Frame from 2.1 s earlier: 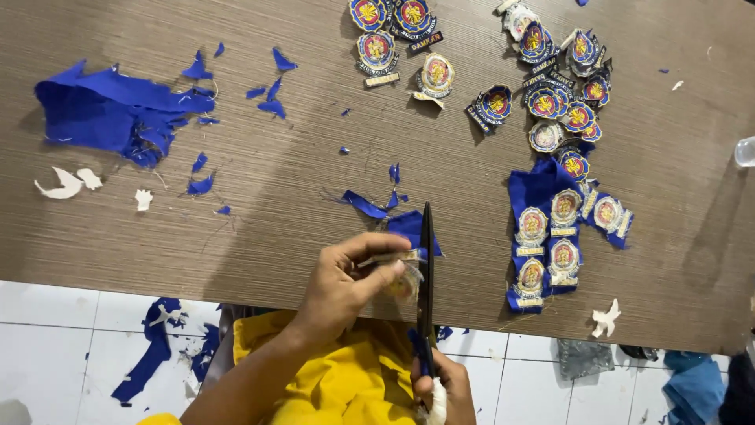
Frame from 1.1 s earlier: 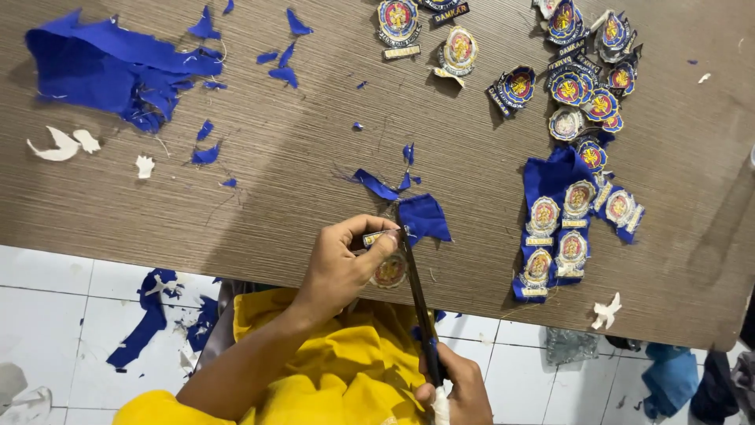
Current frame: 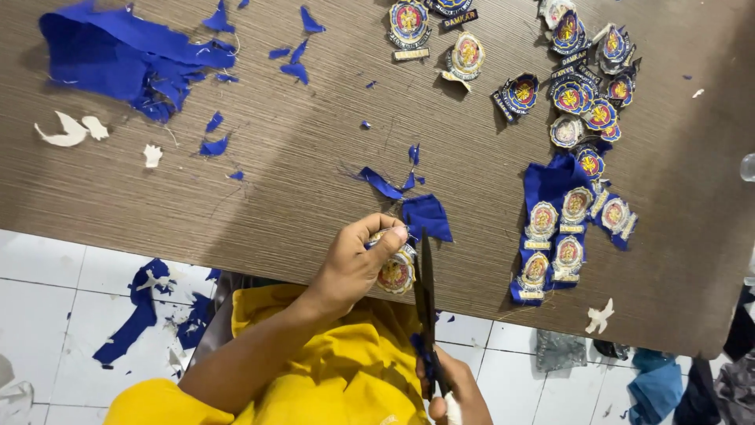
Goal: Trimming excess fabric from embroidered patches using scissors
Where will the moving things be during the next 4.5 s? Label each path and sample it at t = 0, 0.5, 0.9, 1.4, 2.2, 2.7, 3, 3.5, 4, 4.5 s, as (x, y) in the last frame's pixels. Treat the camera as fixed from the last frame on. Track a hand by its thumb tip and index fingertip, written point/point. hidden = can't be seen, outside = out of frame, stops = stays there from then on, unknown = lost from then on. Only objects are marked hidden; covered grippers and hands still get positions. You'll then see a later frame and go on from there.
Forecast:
large black scissors: (426, 321) (422, 310) stops
left hand: (404, 230)/(404, 239) (410, 243)/(408, 242) (408, 243)/(403, 246) (401, 243)/(405, 244) stops
right hand: (437, 385)/(416, 379) (437, 388)/(415, 372) (427, 383)/(414, 374) (436, 393)/(408, 379) (433, 389)/(411, 375) (432, 388)/(410, 378) (433, 391)/(408, 380) (428, 383)/(413, 378) (440, 397)/(411, 379) (421, 386)/(417, 379)

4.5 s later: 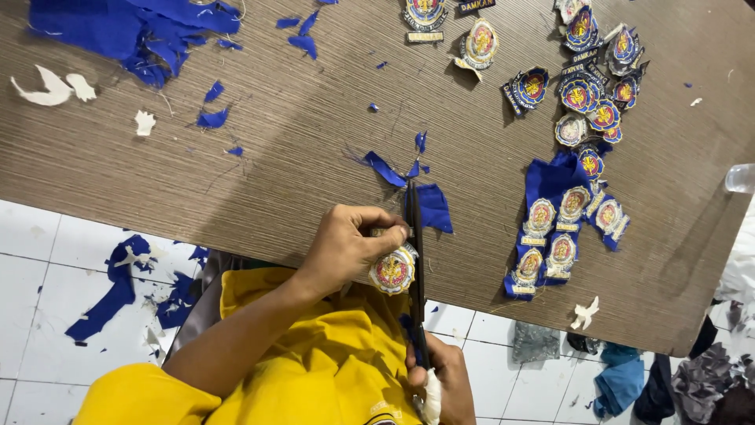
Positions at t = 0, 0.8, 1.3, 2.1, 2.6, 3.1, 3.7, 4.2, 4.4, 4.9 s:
large black scissors: (418, 300) (464, 284) (489, 282) (625, 264) (608, 253) (433, 299) (593, 274) (578, 223) (564, 221) (517, 254)
embroidered DAMKAR patch: (393, 267) (421, 263) (428, 262) (487, 257) (465, 236) (455, 186) (470, 261) (451, 274) (438, 270) (428, 246)
left hand: (405, 232)/(406, 235) (413, 234)/(428, 225) (411, 236)/(423, 226) (421, 227)/(433, 230) (444, 252)/(447, 240) (424, 202)/(430, 190) (472, 278)/(466, 257) (489, 243)/(488, 238) (424, 167)/(430, 136) (437, 225)/(436, 207)
right hand: (420, 375)/(412, 367) (449, 332)/(497, 356) (463, 331)/(501, 355) (489, 281)/(506, 290) (503, 313)/(498, 309) (421, 368)/(434, 378) (472, 279)/(483, 297) (462, 280)/(481, 288) (457, 278)/(472, 283) (480, 304)/(468, 308)

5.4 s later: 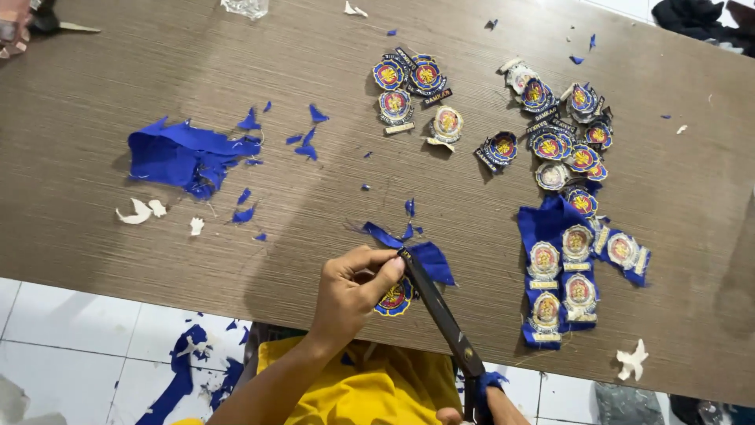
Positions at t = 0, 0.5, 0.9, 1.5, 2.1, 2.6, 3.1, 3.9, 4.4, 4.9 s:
large black scissors: (489, 317) (467, 332) (483, 338) (489, 334) (483, 340) (497, 359) (495, 359) (486, 357) (554, 375) (454, 361)
embroidered DAMKAR patch: (395, 293) (395, 299) (401, 278) (406, 290) (397, 282) (399, 266) (393, 265) (392, 271) (390, 273) (404, 290)
left hand: (401, 263)/(404, 262) (400, 272)/(405, 263) (396, 277)/(400, 243) (393, 281)/(388, 223) (383, 277)/(384, 217) (387, 269)/(368, 223) (383, 267)/(370, 222) (382, 271)/(370, 230) (379, 271)/(383, 250) (414, 289)/(413, 266)

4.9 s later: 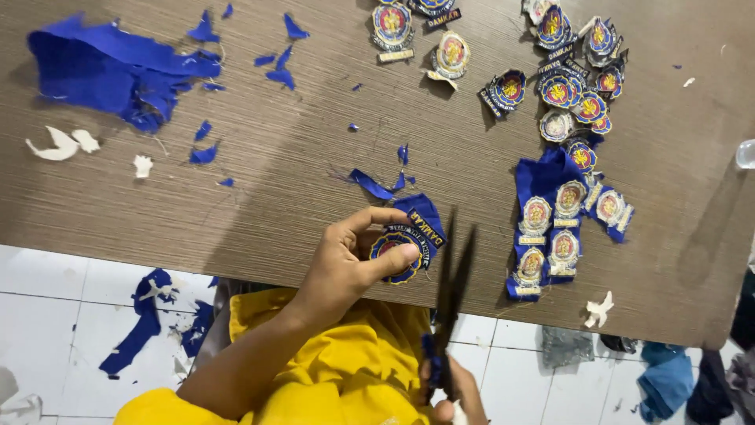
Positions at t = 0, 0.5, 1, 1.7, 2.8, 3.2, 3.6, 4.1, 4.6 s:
large black scissors: (446, 321) (434, 317) (431, 318) (432, 319) (430, 326) (430, 329) (430, 331) (427, 329) (447, 311)
embroidered DAMKAR patch: (401, 251) (401, 260) (401, 262) (397, 265) (386, 261) (380, 261) (374, 259) (381, 249) (382, 232)
left hand: (414, 250)/(412, 224) (417, 263)/(404, 236) (412, 255)/(392, 239) (410, 257)/(390, 238) (400, 257)/(384, 222) (395, 262)/(385, 217) (387, 265)/(384, 215) (393, 255)/(386, 218) (393, 224)/(397, 209)
right hand: (453, 405)/(422, 377) (442, 392)/(418, 393) (435, 393)/(418, 399) (435, 386)/(424, 401) (434, 405)/(432, 408) (431, 404)/(434, 412) (431, 410)/(435, 410) (431, 408)/(422, 406) (441, 373)/(429, 379)

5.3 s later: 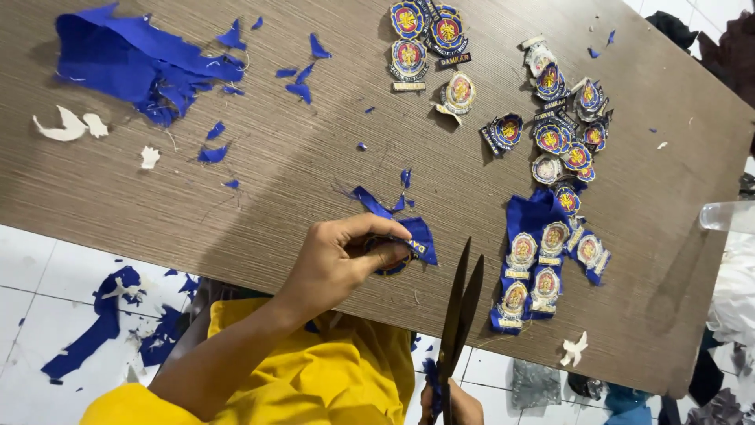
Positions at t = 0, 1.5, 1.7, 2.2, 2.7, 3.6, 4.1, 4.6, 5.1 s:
large black scissors: (453, 342) (460, 333) (480, 325) (479, 296) (569, 305) (576, 309) (595, 322) (552, 305) (488, 308)
embroidered DAMKAR patch: (392, 253) (392, 281) (402, 274) (407, 301) (411, 334) (426, 320) (447, 311) (435, 175) (409, 76)
left hand: (406, 255)/(409, 238) (395, 259)/(404, 255) (406, 267)/(414, 223) (422, 271)/(427, 267) (412, 259)/(413, 249) (412, 321)/(414, 306) (433, 323)/(436, 300) (429, 165)/(426, 170) (464, 143)/(464, 94)
right hand: (422, 390)/(423, 412) (437, 385)/(464, 402) (439, 374)/(456, 385) (437, 360)/(429, 357) (436, 316)/(456, 330) (455, 307)/(470, 322) (472, 305)/(484, 321) (486, 333)/(480, 335) (450, 351)/(444, 361)

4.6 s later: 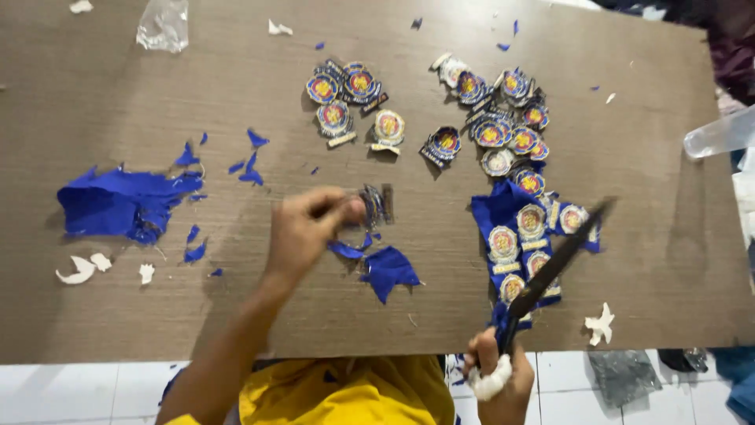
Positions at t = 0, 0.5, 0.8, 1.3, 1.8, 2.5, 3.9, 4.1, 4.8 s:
large black scissors: (537, 287) (488, 307) (484, 307) (479, 311) (473, 307) (507, 361) (460, 335) (452, 330) (422, 345)
embroidered DAMKAR patch: (373, 207) (335, 131) stops
curled dark embroidered patch: (442, 145) (442, 145) (446, 142) (424, 114) stops
blue fabric offcuts: (388, 272) (388, 272) (388, 272) (395, 272) (175, 148) (185, 163) stops
blue fabric strip with two patches: (504, 259) (504, 259) (504, 259) (504, 259) (504, 259) (496, 252) (362, 205) (357, 190) (356, 214)
left hand: (358, 202)/(359, 206) (399, 169)/(389, 127) (443, 213)/(454, 159) (407, 274)/(427, 231) (251, 178)/(249, 134) (476, 215)/(465, 207) (341, 250)/(316, 205) (344, 226)/(324, 203) (363, 210)/(351, 188)
right hand: (482, 333)/(481, 336) (464, 361)/(460, 372) (463, 355)/(455, 367) (458, 349)/(454, 374) (455, 356)/(456, 372) (475, 392)/(470, 389) (448, 398)/(440, 400) (444, 395)/(439, 398) (416, 406)/(418, 414)

